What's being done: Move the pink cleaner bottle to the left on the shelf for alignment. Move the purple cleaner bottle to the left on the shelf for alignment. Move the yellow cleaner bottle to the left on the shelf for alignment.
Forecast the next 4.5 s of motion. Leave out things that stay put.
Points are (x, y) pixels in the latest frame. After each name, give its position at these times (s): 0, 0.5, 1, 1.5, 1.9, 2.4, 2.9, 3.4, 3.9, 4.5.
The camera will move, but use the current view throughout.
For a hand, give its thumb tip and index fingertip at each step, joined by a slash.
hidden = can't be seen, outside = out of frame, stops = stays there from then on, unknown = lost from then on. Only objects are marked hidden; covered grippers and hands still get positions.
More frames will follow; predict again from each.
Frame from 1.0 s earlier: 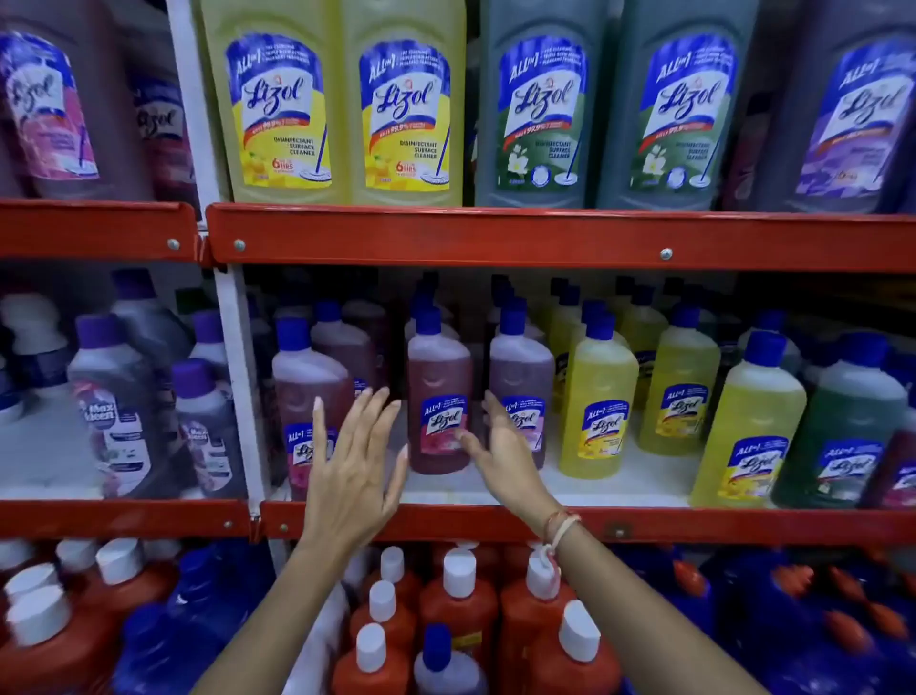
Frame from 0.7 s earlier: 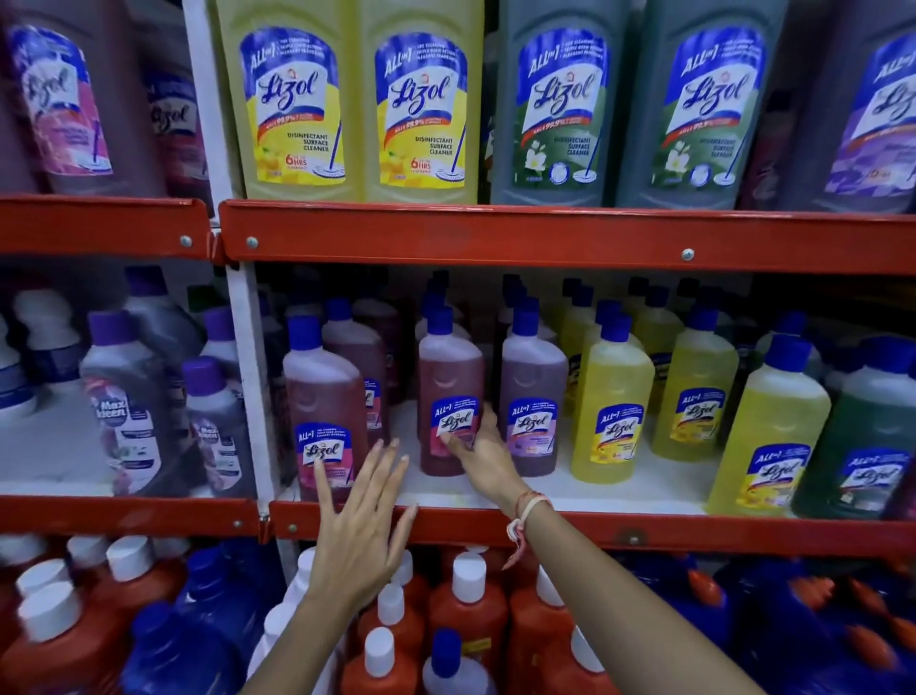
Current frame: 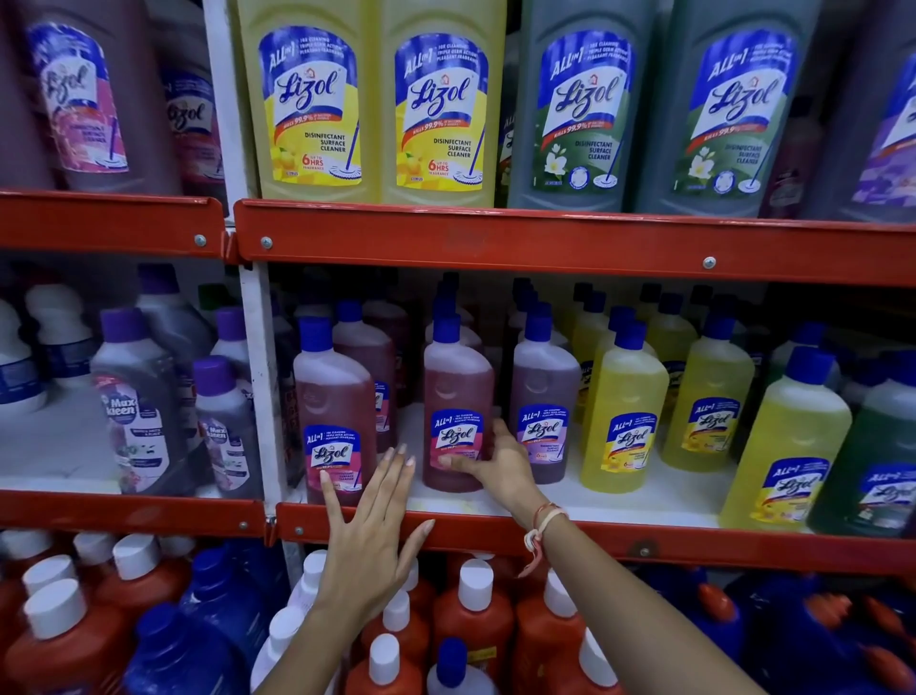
pink Lizol cleaner bottle: (458, 408) (451, 426) stops
purple Lizol cleaner bottle: (544, 404) (544, 404) (544, 404) (544, 404) (540, 406) (547, 432) stops
yellow Lizol cleaner bottle: (624, 411) (624, 411) (624, 411) (624, 411) (624, 411) (624, 411) (624, 411) (624, 412) (629, 429) (645, 440)
left hand: (427, 518)/(406, 460) (426, 517)/(403, 460) (426, 518)/(402, 460) (426, 517)/(401, 461) (426, 516)/(401, 461) (427, 516)/(401, 463) (426, 515)/(400, 462) (422, 519)/(399, 472) (425, 522)/(400, 477) (429, 525)/(403, 482)
right hand: (441, 459)/(476, 431) (434, 489)/(465, 456) (439, 492)/(464, 461) (529, 446)/(573, 410) (522, 448)/(559, 408) (535, 481)/(561, 431) (556, 481)/(572, 443) (608, 439)/(649, 406) (620, 461)/(636, 434) (628, 475)/(659, 442)

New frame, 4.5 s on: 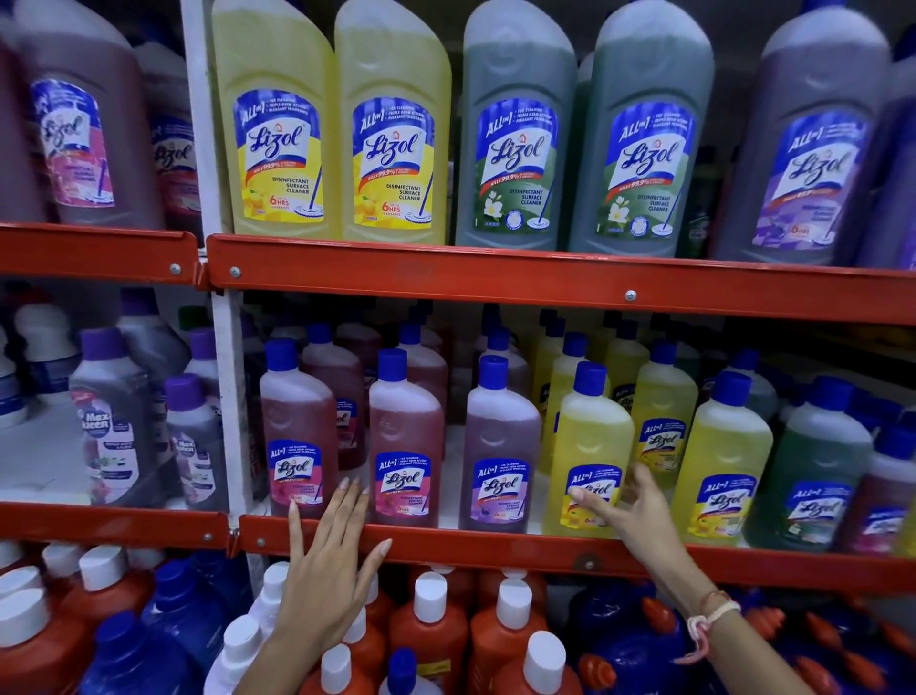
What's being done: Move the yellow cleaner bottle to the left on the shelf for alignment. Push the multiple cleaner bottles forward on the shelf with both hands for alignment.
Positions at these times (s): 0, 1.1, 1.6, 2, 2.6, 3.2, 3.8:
left hand: (384, 537)/(364, 496) (348, 460)/(396, 473) (341, 473)/(391, 484) (454, 476)/(469, 469) (453, 465)/(477, 466) (534, 493)/(556, 495) (547, 465)/(578, 475)
right hand: (570, 490)/(603, 459) (459, 468)/(438, 471) (499, 479)/(465, 493) (530, 479)/(513, 471) (555, 472)/(511, 486) (651, 486)/(624, 483) (664, 483)/(630, 477)

